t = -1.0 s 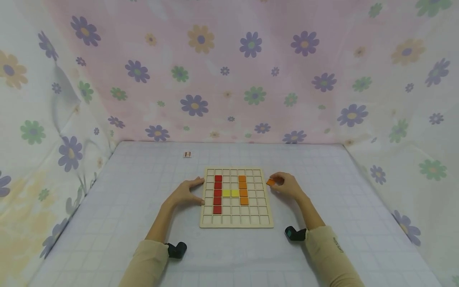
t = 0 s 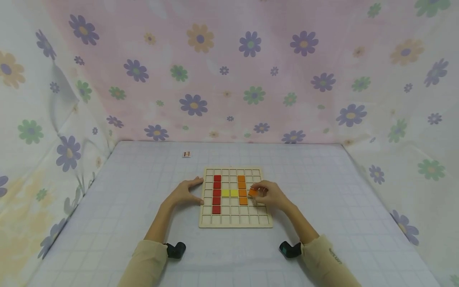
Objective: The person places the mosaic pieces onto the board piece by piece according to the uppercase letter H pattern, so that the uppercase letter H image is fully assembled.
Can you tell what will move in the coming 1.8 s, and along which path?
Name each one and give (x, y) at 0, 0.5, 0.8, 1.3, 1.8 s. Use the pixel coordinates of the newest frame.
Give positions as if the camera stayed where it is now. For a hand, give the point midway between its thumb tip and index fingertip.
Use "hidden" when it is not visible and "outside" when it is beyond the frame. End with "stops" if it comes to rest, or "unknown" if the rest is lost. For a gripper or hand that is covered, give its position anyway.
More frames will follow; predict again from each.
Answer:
orange square mosaic tile: (253, 193) (245, 207) stops
right hand: (257, 194) (248, 208) stops

